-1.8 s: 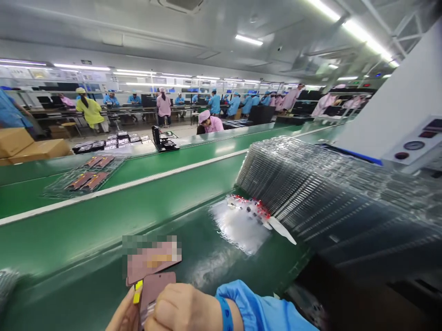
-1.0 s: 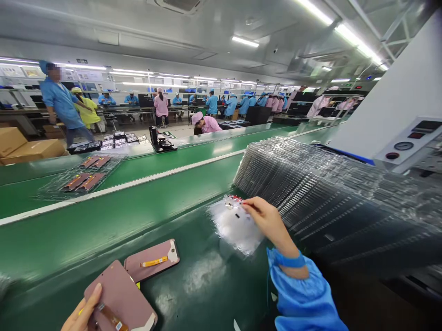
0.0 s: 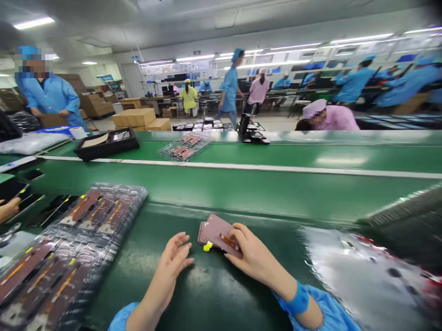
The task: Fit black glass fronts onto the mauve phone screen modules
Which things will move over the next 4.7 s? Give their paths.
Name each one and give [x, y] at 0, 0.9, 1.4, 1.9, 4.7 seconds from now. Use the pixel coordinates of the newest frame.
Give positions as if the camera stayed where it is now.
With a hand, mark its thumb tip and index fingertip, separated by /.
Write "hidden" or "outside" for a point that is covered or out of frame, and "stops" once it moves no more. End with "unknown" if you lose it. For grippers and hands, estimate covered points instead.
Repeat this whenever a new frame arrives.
mauve-backed phone screen module: [22, 270] [11, 315] [68, 243] [229, 282] hidden
left hand: [186, 246]/[185, 236] [26, 269]/[19, 267] [71, 249]/[78, 248] [227, 274]/[231, 272] unknown
right hand: [232, 254]/[229, 243] [230, 254]/[226, 235] [232, 251]/[229, 237] [240, 254]/[235, 252] [372, 240]/[370, 233]

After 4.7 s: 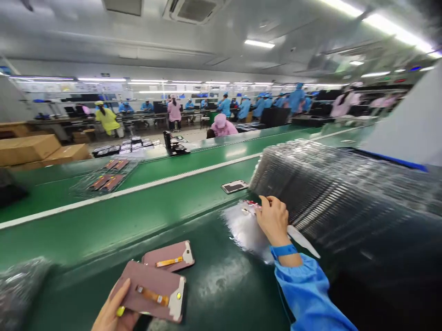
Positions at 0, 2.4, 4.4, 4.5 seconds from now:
mauve-backed phone screen module: hidden [181, 294] hidden [154, 290]
right hand: [253, 209]/[251, 205] [184, 269]/[183, 272] [269, 211]/[266, 215] [269, 204]/[268, 208]

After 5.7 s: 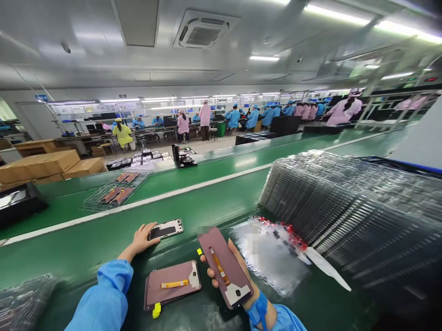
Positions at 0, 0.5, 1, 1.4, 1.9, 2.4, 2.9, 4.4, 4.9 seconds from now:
mauve-backed phone screen module: [224, 268] [219, 263] [194, 287] [187, 309] [179, 328] outside outside outside [180, 326]
silver and black phone frame: [165, 230] [137, 242] outside outside outside outside outside outside [143, 322]
left hand: [163, 237]/[158, 224] [121, 241]/[115, 229] outside/[154, 293] outside/[154, 294] outside/[164, 294] outside/[165, 294] outside/[166, 294] outside/[168, 298] outside/[170, 294]
right hand: [228, 239]/[205, 255] [224, 243]/[205, 248] outside/[196, 279] outside/[186, 294] outside/[177, 307] outside/[174, 314] outside/[173, 315] outside/[170, 322] outside/[178, 302]

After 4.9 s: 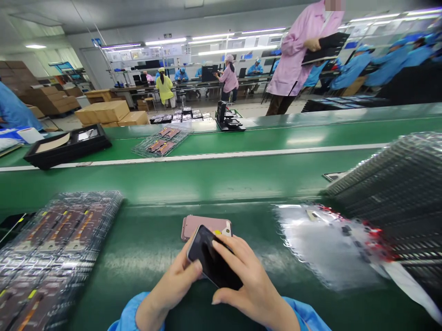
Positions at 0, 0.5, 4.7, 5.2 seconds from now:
mauve-backed phone screen module: [214, 259] [199, 250] hidden hidden
silver and black phone frame: [213, 259] [199, 250] hidden hidden
clear plastic tray: [55, 250] [55, 250] hidden outside
left hand: [198, 261]/[205, 234] [177, 220]/[192, 217] unknown
right hand: [214, 300]/[216, 243] [223, 263]/[209, 261] unknown

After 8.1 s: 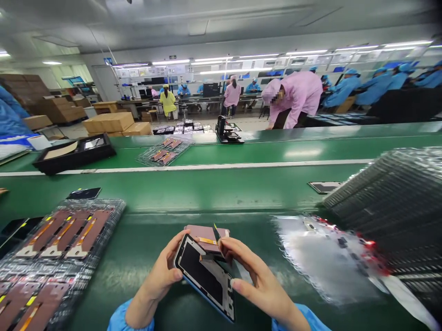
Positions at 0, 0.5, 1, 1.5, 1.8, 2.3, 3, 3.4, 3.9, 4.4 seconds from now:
mauve-backed phone screen module: [224, 252] [213, 259] [200, 268] [197, 271] [197, 270] [196, 270] [206, 267] [209, 256] [199, 250] [211, 227]
silver and black phone frame: [205, 277] [196, 268] [184, 268] [179, 270] [178, 270] [177, 269] [197, 262] [208, 251] [199, 246] [210, 225]
left hand: [177, 274]/[189, 232] [188, 279]/[191, 233] [192, 288]/[194, 235] [193, 291]/[194, 236] [194, 289]/[194, 235] [195, 290]/[193, 236] [194, 295]/[194, 238] [189, 256]/[194, 233] [177, 223]/[187, 224] [212, 267]/[215, 267]
right hand: [232, 282]/[224, 245] [220, 287]/[213, 250] [213, 298]/[207, 258] [213, 299]/[206, 260] [213, 301]/[206, 261] [212, 302]/[205, 262] [213, 300]/[204, 264] [211, 301]/[209, 254] [222, 268]/[208, 269] [233, 254]/[221, 250]

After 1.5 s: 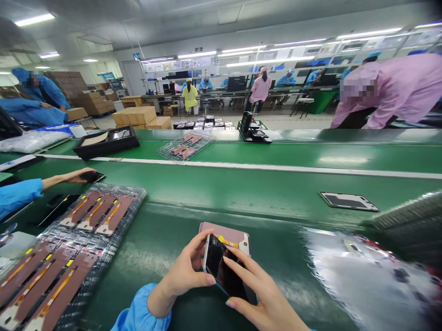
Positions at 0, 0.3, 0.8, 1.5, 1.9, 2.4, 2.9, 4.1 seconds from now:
mauve-backed phone screen module: [227, 270] [226, 270] [225, 270] [231, 270] [232, 258] [220, 249] [237, 228] [217, 231]
silver and black phone frame: [211, 267] [210, 267] [211, 266] [233, 264] [243, 255] [228, 246] [243, 226] [219, 231]
left hand: [211, 287]/[213, 232] [212, 284]/[213, 231] [213, 286]/[212, 232] [213, 291]/[213, 234] [207, 252]/[212, 229] [196, 217]/[205, 219] [231, 267]/[233, 267] [205, 209]/[207, 211]
right hand: [229, 299]/[225, 259] [229, 300]/[225, 259] [228, 301]/[224, 260] [229, 300]/[223, 262] [227, 300]/[228, 253] [241, 270]/[225, 267] [254, 258]/[241, 251] [241, 254]/[228, 245]

